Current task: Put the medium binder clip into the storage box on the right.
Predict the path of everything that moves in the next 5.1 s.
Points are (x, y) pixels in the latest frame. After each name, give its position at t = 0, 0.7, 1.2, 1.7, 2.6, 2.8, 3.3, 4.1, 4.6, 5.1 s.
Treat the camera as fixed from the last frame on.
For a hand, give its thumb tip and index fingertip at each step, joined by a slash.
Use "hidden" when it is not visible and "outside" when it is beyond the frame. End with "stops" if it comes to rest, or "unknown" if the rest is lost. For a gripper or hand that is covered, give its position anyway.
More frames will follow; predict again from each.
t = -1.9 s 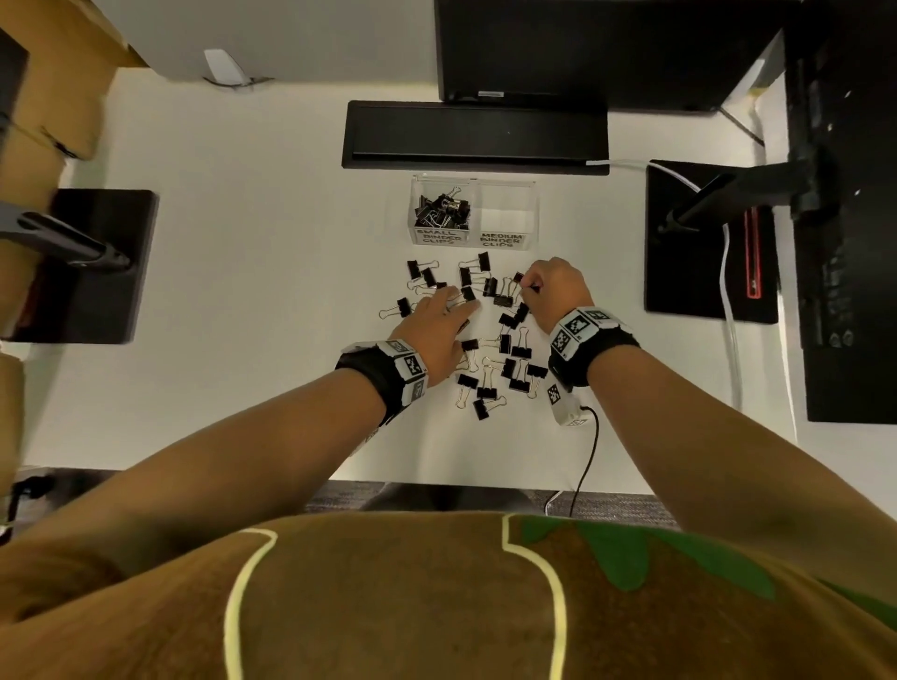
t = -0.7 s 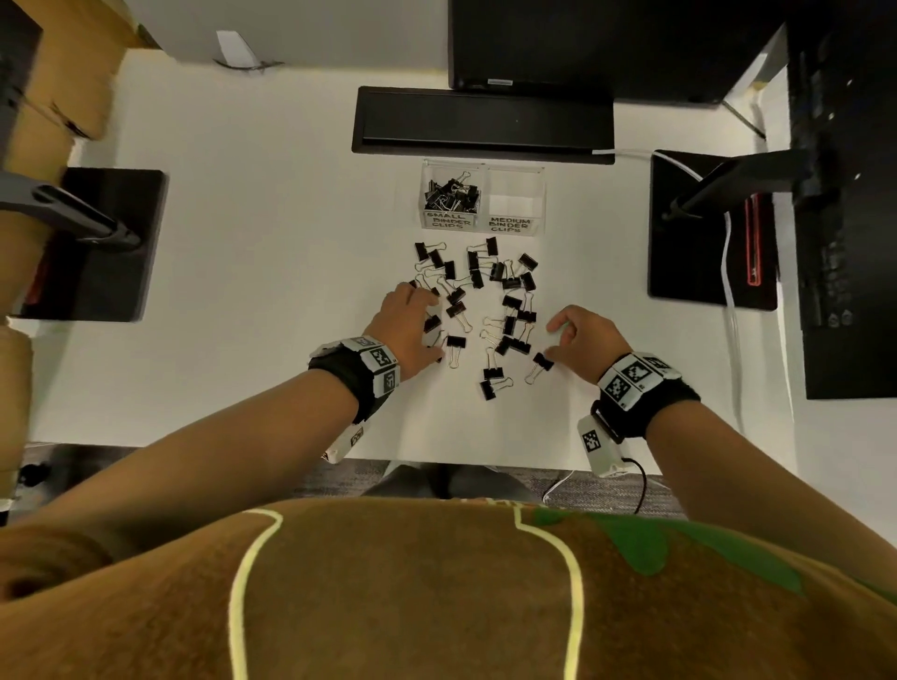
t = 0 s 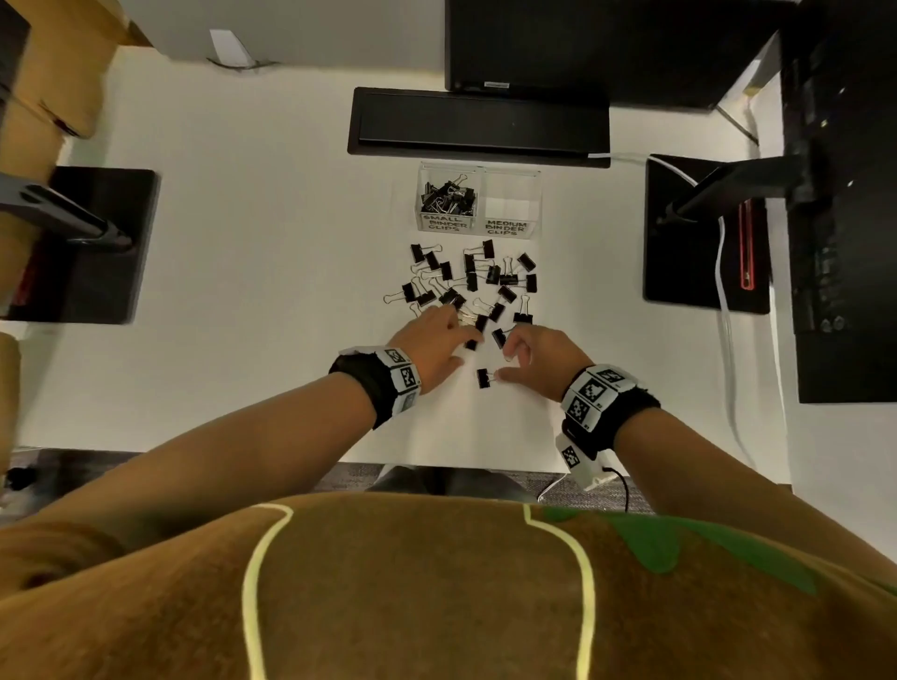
black binder clip: hidden hidden hidden hidden hidden hidden (490, 187) (508, 215) (508, 215) hidden
black binder clip: hidden hidden hidden hidden hidden hidden hidden hidden (517, 284) (508, 190)
left hand: (462, 356)/(480, 331) (434, 334)/(428, 321) (392, 299)/(396, 278) (387, 277)/(391, 268) (424, 299)/(436, 285) (435, 284)/(444, 284) (496, 185)/(498, 176) (479, 296)/(480, 274) (456, 293)/(465, 277) (472, 239)/(467, 239)
right hand: (497, 372)/(508, 355) (502, 224)/(495, 237) (473, 194)/(443, 181) (457, 302)/(443, 289) (546, 177)/(525, 176) (537, 186)/(518, 185) (501, 287)/(498, 269) (514, 304)/(498, 287) (510, 285)/(511, 281) (520, 187)/(514, 182)

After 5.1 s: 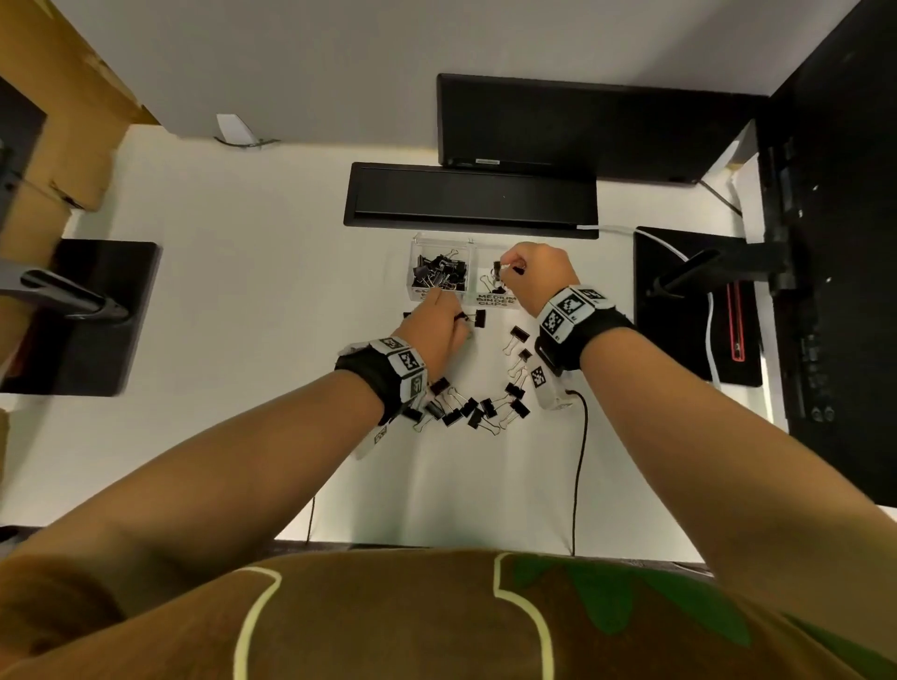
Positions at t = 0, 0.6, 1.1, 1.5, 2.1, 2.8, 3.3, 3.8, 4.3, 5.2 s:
black binder clip: (479, 318) (479, 318) (479, 318) (479, 318) (479, 318) (479, 318) (479, 318) (479, 318) (479, 318) (495, 328)
black binder clip: (520, 334) (519, 336) (541, 333) hidden hidden hidden hidden hidden hidden hidden
black binder clip: hidden hidden (529, 362) (529, 363) (519, 273) hidden hidden hidden hidden hidden
black binder clip: (488, 407) (488, 407) (488, 407) (488, 407) (488, 407) (488, 407) (488, 407) (468, 406) (489, 346) hidden
black binder clip: (468, 407) (468, 407) (468, 407) (468, 407) (468, 407) (468, 407) (468, 407) (454, 396) (441, 385) (458, 345)
left hand: (462, 316)/(457, 315) (488, 265)/(491, 255) (491, 394)/(501, 374) (502, 400)/(518, 385) (464, 367)/(478, 353) (491, 272)/(497, 263) (457, 414)/(467, 386) (450, 404)/(450, 391) (438, 389)/(438, 379) (431, 386)/(439, 377)
right hand: (509, 266)/(503, 259) (528, 345)/(506, 317) (539, 336)/(537, 328) (525, 369)/(522, 353) (517, 273)/(512, 267) (528, 422)/(503, 407) (517, 394)/(503, 381) (477, 410)/(467, 390) (490, 342)/(499, 333) (497, 340)/(479, 325)

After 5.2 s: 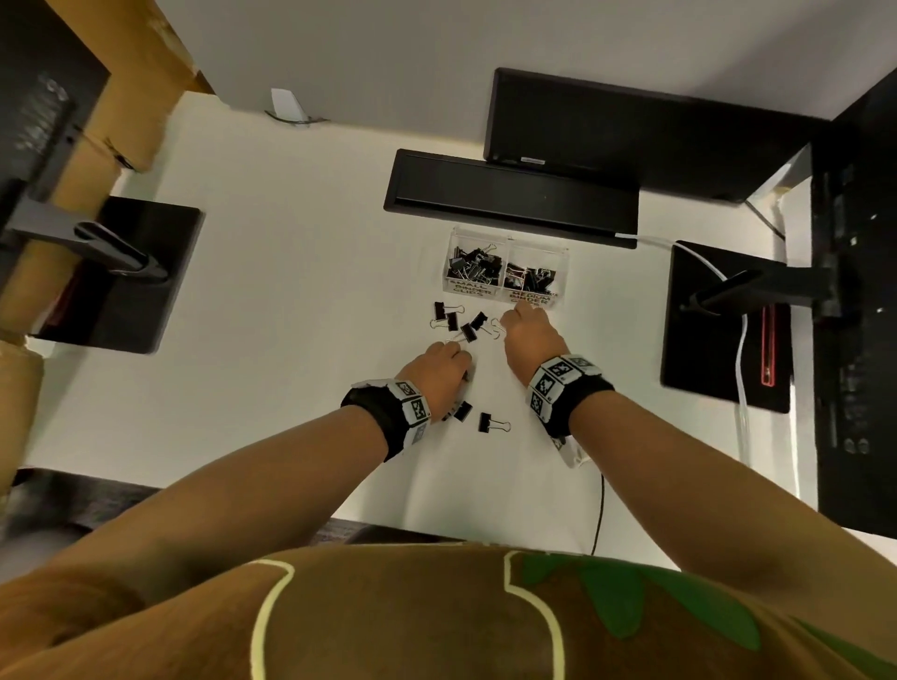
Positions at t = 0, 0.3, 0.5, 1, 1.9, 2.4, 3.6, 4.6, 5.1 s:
black binder clip: (526, 326) (531, 330) (535, 333) (538, 265) hidden hidden hidden hidden hidden
black binder clip: (479, 320) (479, 320) (479, 320) (479, 320) (501, 354) (547, 296) hidden hidden hidden
black binder clip: (485, 422) (485, 422) (485, 422) (485, 422) (485, 422) (485, 422) (540, 374) hidden hidden
black binder clip: (489, 339) (497, 325) (519, 276) hidden hidden hidden hidden hidden hidden
left hand: (456, 377)/(464, 369) (500, 327)/(504, 318) (523, 277)/(524, 265) (472, 282)/(489, 273) (454, 335)/(458, 316) (457, 349)/(452, 336) (528, 259)/(524, 243) (419, 394)/(418, 368) (417, 382)/(418, 370)
right hand: (526, 338)/(508, 322) (524, 351)/(516, 349) (549, 327)/(538, 329) (550, 266)/(537, 251) (498, 359)/(502, 357) (539, 293)/(539, 290) (533, 374)/(537, 362) (468, 373)/(444, 350) (459, 420)/(459, 402)

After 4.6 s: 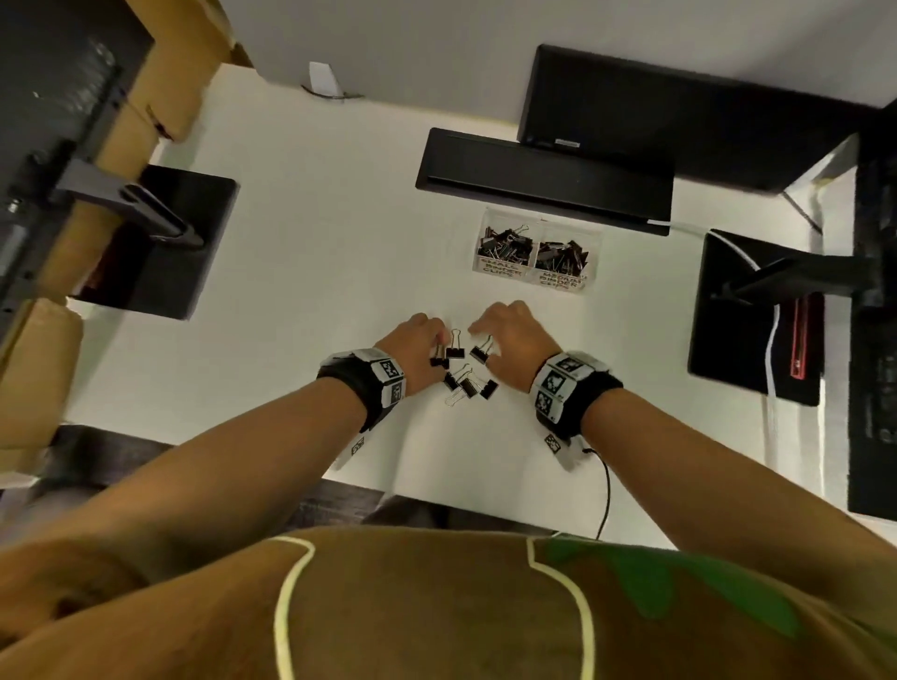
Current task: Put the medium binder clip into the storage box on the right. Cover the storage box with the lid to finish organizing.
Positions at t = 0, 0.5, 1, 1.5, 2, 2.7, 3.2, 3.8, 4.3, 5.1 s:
black binder clip: (488, 388) (488, 388) (542, 306) hidden hidden hidden hidden hidden hidden hidden
black binder clip: (468, 388) (468, 388) (468, 388) (468, 388) (484, 388) (522, 374) (541, 364) (616, 243) hidden hidden
black binder clip: (450, 381) (450, 381) (450, 381) (450, 381) (450, 381) (512, 361) hidden hidden hidden hidden
black binder clip: (455, 352) (455, 352) (455, 352) (460, 349) (466, 351) (467, 329) (553, 242) (556, 247) hidden hidden
left hand: (446, 370)/(446, 346) (444, 359)/(445, 347) (435, 363)/(445, 342) (449, 351)/(454, 335) (463, 354)/(480, 334) (473, 338)/(473, 323) (569, 249)/(568, 240) (559, 253)/(569, 239) (520, 224)/(527, 213) (519, 216)/(518, 192)
right hand: (496, 351)/(472, 328) (485, 398)/(485, 380) (534, 318)/(538, 297) (523, 296)/(519, 275) (477, 393)/(476, 373) (508, 378)/(514, 357) (544, 366)/(547, 358) (608, 247)/(613, 243) (580, 241)/(560, 241) (612, 228)/(604, 228)

